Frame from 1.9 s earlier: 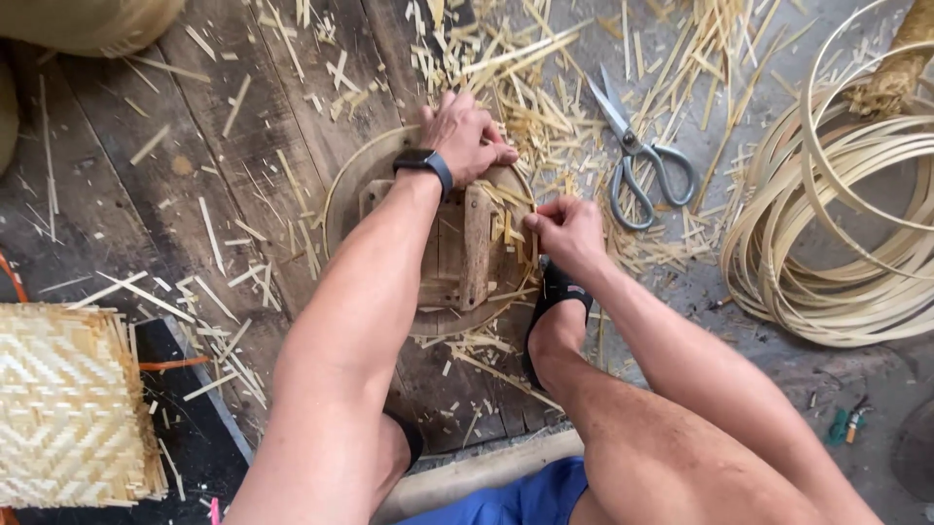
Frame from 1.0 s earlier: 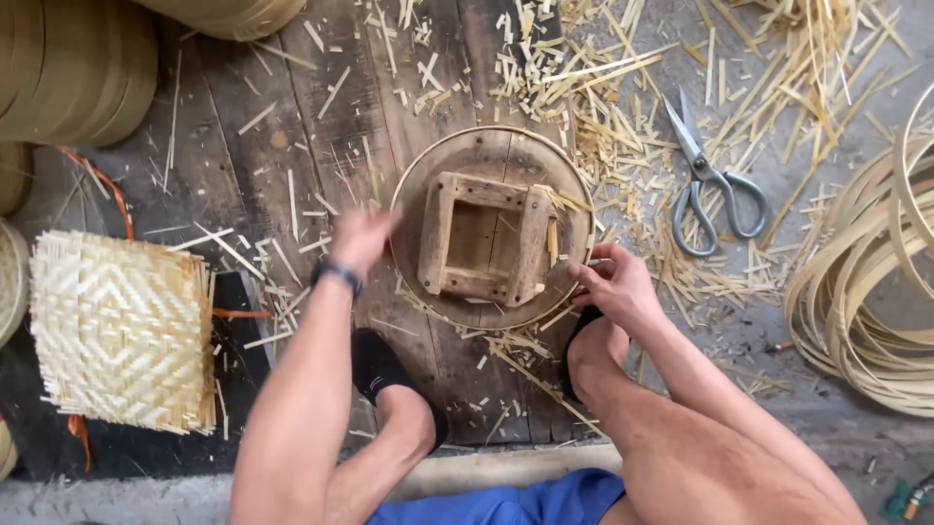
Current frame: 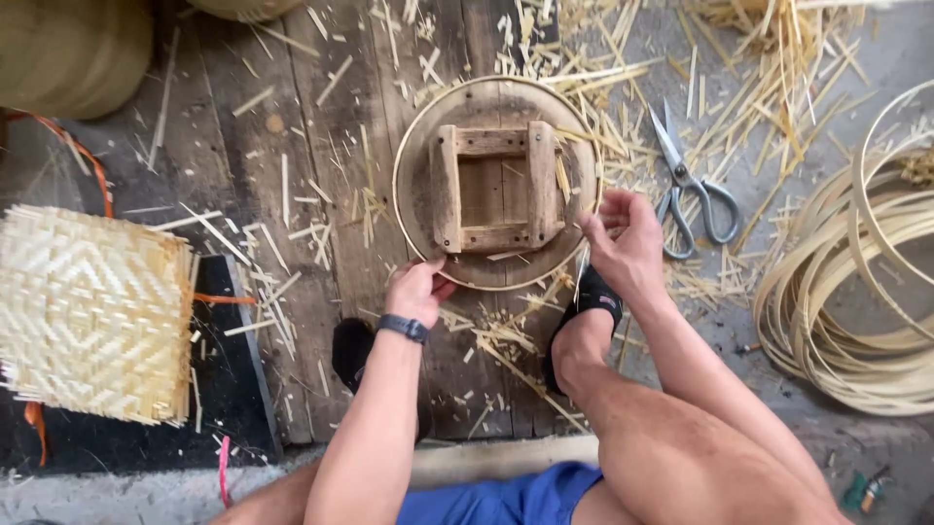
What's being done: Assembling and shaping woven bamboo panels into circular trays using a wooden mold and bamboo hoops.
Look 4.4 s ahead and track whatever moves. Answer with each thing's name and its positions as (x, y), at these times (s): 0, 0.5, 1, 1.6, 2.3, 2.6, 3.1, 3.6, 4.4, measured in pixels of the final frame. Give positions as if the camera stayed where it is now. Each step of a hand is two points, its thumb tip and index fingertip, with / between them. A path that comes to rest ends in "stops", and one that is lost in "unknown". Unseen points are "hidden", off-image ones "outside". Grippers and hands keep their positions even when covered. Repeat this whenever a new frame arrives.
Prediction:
round wooden mold: (498, 184) (571, 185) (816, 194) (543, 203) (377, 206) stops
round woven bamboo tray: (498, 184) (509, 121) (524, 78) outside outside outside outside outside hidden
stack of woven bamboo panels: (93, 315) (93, 315) (93, 315) (93, 315) (97, 311) (115, 289) (194, 239) stops
square woven bamboo panel: hidden hidden hidden hidden hidden hidden (220, 209) (491, 170) (535, 171)
left hand: (439, 259)/(437, 254) (421, 211)/(408, 165) (452, 146)/(462, 140) (447, 190)/(449, 194) (203, 319)/(149, 316) (164, 275)/(156, 278) (261, 230)/(250, 200) (475, 268)/(450, 230) (461, 271)/(459, 268)
right hand: (577, 221)/(602, 207) (625, 194)/(596, 176) (874, 252)/(844, 194) (667, 184)/(616, 171) (588, 246)/(578, 250) (585, 243)/(576, 250) (602, 220)/(588, 225) (552, 185)/(569, 177) (490, 249)/(478, 202)

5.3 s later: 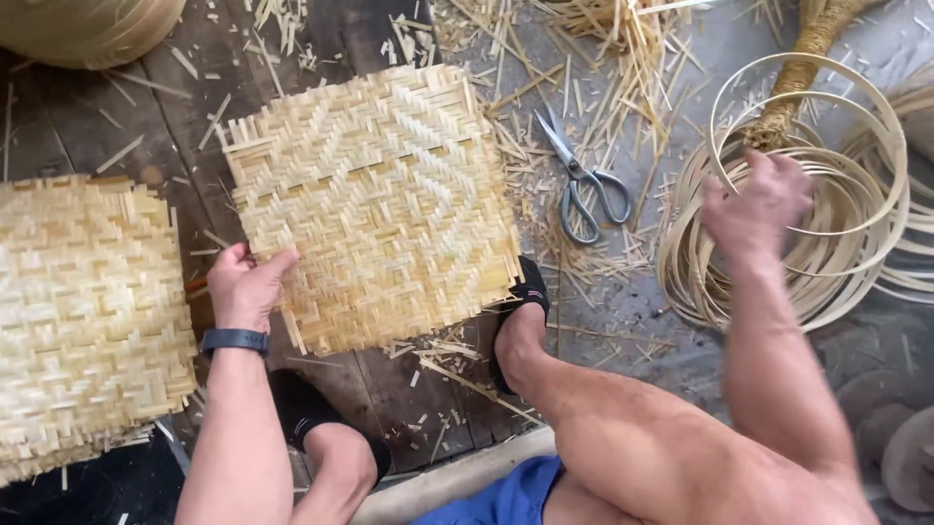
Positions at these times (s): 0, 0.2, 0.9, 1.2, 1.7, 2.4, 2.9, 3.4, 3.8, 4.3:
square woven bamboo panel: (374, 209) (368, 210) (384, 182) (384, 182) (384, 182) (384, 182) (384, 182) (384, 182) (389, 172) (402, 217)
thin bamboo hoop: (806, 143) (809, 145) (442, 186) (333, 236) (334, 195) (358, 203) (369, 210) (355, 208) (352, 171) (365, 203)
left hand: (293, 255)/(264, 242) (287, 254)/(219, 246) (174, 224)/(254, 141) (141, 254)/(184, 264) (200, 236)/(212, 219) (268, 239)/(258, 234) (281, 242)/(271, 238) (261, 214)/(242, 206) (324, 74)/(321, 78) (331, 84)/(324, 122)
right hand: (703, 185)/(740, 157) (775, 225)/(778, 217) (723, 65)/(694, 96) (496, 137)/(464, 96) (461, 162)/(463, 139) (464, 172)/(467, 163) (472, 176)/(478, 169) (440, 191)/(448, 165) (346, 299)/(338, 237) (351, 83)/(368, 100)

